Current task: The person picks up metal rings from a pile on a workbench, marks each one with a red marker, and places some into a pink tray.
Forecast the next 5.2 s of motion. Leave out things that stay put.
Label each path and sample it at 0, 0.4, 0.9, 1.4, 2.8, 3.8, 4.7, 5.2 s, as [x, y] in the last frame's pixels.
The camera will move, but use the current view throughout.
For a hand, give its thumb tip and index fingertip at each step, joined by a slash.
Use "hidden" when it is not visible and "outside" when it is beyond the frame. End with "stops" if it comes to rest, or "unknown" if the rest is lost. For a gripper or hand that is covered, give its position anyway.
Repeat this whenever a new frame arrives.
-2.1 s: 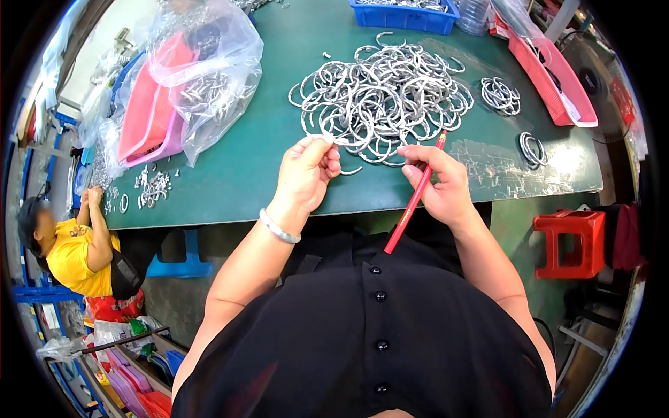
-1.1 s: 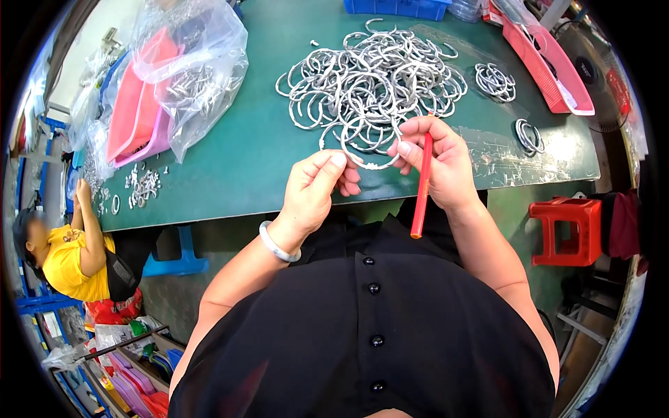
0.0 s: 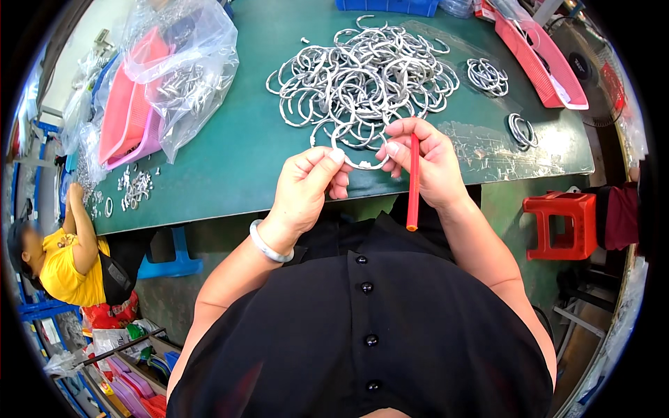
red marker pencil: [414, 175] [413, 185] [416, 185] [417, 187] [395, 191] [408, 181] stops
silver hinged metal ring: [361, 142] [363, 146] [369, 158] [361, 159] [342, 155] [312, 144] hidden hidden
left hand: [336, 151]/[348, 165] [343, 161]/[343, 165] [344, 168]/[345, 158] [340, 162]/[344, 148] [344, 158]/[356, 161] [291, 132]/[296, 129] [280, 108]/[275, 109] [312, 133]/[303, 136]
right hand: [390, 145]/[387, 131] [393, 147]/[392, 127] [399, 153]/[401, 145] [399, 161]/[397, 153] [377, 169]/[369, 157] [396, 159]/[395, 141] stops

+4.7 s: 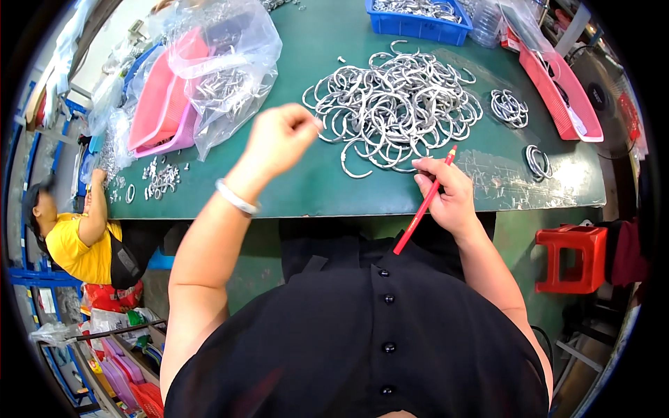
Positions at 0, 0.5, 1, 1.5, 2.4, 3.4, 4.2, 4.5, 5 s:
red marker pencil: [426, 201] [426, 201] [427, 201] [425, 201] [440, 209] [438, 206] [439, 207] [441, 208] [447, 211]
silver hinged metal ring: [363, 158] [358, 160] [341, 165] [333, 166] [399, 168] [399, 169] [406, 178] [408, 180] [402, 175]
left hand: [314, 123]/[309, 123] [341, 149]/[332, 151] [322, 161]/[314, 163] [314, 155]/[312, 152] [371, 164]/[376, 161] [369, 160]/[376, 168] [380, 190]/[383, 181] [379, 191]/[386, 179] [366, 176]/[373, 160]
right hand: [419, 177]/[422, 164] [419, 177]/[422, 164] [420, 178]/[422, 165] [419, 177]/[422, 164] [426, 172]/[426, 154] [426, 168]/[423, 152] [427, 175]/[430, 153] [428, 176]/[432, 155] [431, 179]/[438, 164]

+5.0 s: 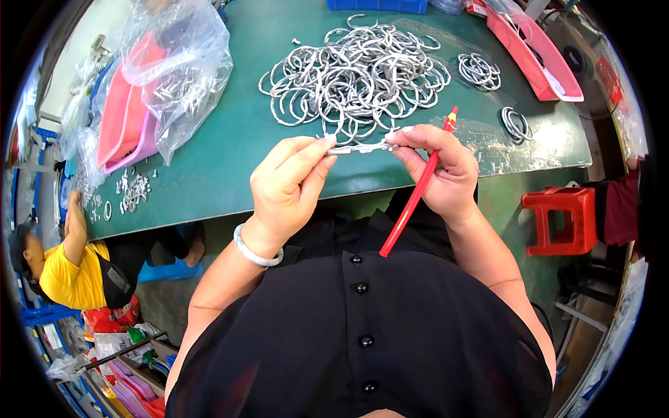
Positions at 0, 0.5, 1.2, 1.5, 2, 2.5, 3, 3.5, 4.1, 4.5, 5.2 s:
red marker pencil: [420, 183] [410, 187] [401, 183] [403, 175] [406, 177] [403, 176] [404, 176] [404, 175] [402, 176] [403, 176] [410, 183]
silver hinged metal ring: [360, 148] [346, 148] [320, 138] [302, 134] [284, 140] hidden hidden hidden hidden hidden hidden
silver hinged metal ring: hidden hidden hidden hidden hidden hidden hidden [291, 77] [268, 85] [276, 79] [358, 161]
left hand: [328, 156]/[332, 138] [326, 148]/[332, 133] [329, 135]/[338, 144] [322, 133]/[330, 144] [307, 133]/[317, 149] [124, 45]/[130, 48] [272, 76]/[268, 74] [284, 79]/[280, 77] [257, 81]/[254, 84] [261, 80]/[258, 83] [350, 156]/[353, 165]
right hand: [398, 150]/[404, 133] [382, 159]/[386, 143] [374, 153]/[380, 129] [384, 146]/[388, 128] [388, 145]/[391, 129] [387, 147]/[389, 132] [388, 146]/[391, 131] [388, 145]/[390, 131] [387, 147]/[389, 133] [389, 146]/[391, 132] [383, 155]/[386, 146]

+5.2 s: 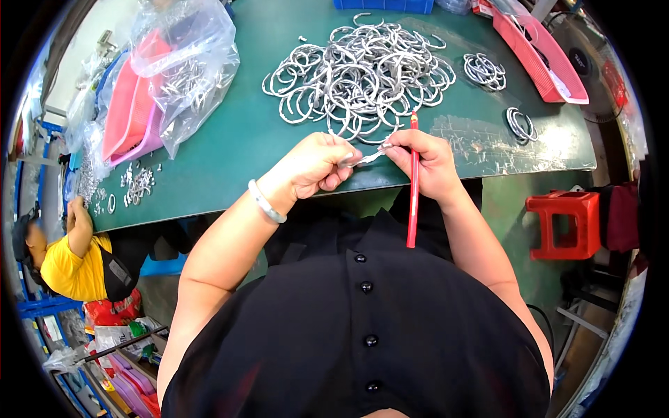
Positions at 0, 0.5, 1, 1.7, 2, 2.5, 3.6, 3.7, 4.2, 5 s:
red marker pencil: [414, 181] [425, 173] [427, 175] [426, 177] [422, 178] [418, 179] [415, 182] stops
silver hinged metal ring: [362, 158] [374, 135] [371, 138] [367, 135] [366, 136] [365, 137] [363, 137] stops
left hand: [355, 153]/[357, 162] [344, 135]/[359, 147] [339, 135]/[353, 146] [338, 133]/[347, 145] [337, 134]/[347, 145] [337, 139]/[347, 147] [333, 132]/[342, 146] stops
right hand: [387, 153]/[390, 143] [397, 135]/[398, 136] [397, 137]/[396, 140] [394, 140]/[393, 140] [391, 147]/[393, 141] [390, 151]/[393, 142] [386, 157]/[392, 147] [386, 158]/[392, 148] [384, 164]/[390, 154] [383, 165]/[389, 156]

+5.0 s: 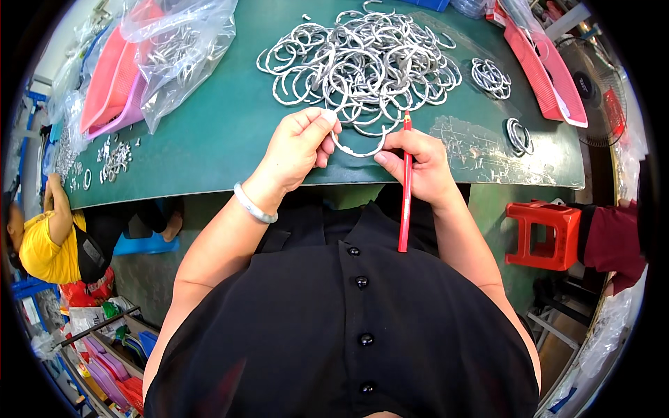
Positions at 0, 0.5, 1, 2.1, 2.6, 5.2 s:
red marker pencil: [407, 183] [409, 183] [418, 184] [398, 174] [401, 167] [407, 165]
silver hinged metal ring: [358, 130] [357, 134] [368, 144] [303, 135] [293, 128] outside
left hand: [331, 113]/[338, 131] [328, 130]/[340, 129] [332, 146]/[347, 128] [323, 114]/[337, 123] [316, 114]/[329, 123] [193, 3]/[201, 4]
right hand: [378, 159]/[386, 150] [382, 153]/[389, 144] [391, 149]/[394, 135] [363, 163]/[366, 137] [375, 148]/[379, 129] [384, 144]/[387, 129]

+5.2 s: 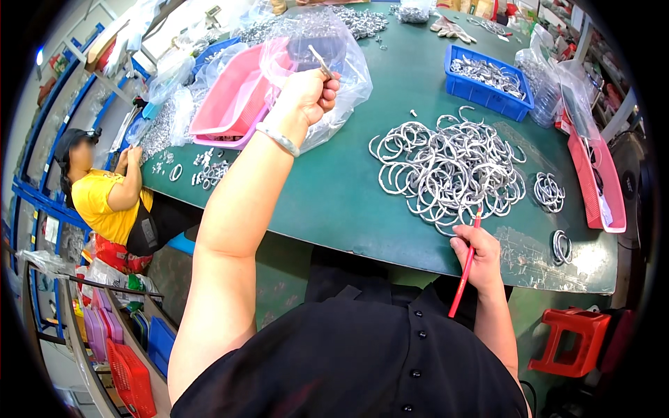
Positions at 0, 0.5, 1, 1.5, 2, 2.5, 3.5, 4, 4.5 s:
red marker pencil: [466, 262] [466, 263] [466, 263] [466, 266] [465, 263] [465, 264] [465, 263] [484, 262] [493, 270]
silver hinged metal ring: hidden hidden hidden hidden hidden [400, 163] [396, 157] [444, 225] [448, 230]
right hand: [453, 241]/[458, 230] [453, 241]/[458, 230] [453, 241]/[458, 230] [454, 243]/[459, 231] [451, 241]/[456, 229] [452, 240]/[456, 227] [451, 240]/[457, 228] [466, 231]/[465, 217] [472, 234]/[472, 223]

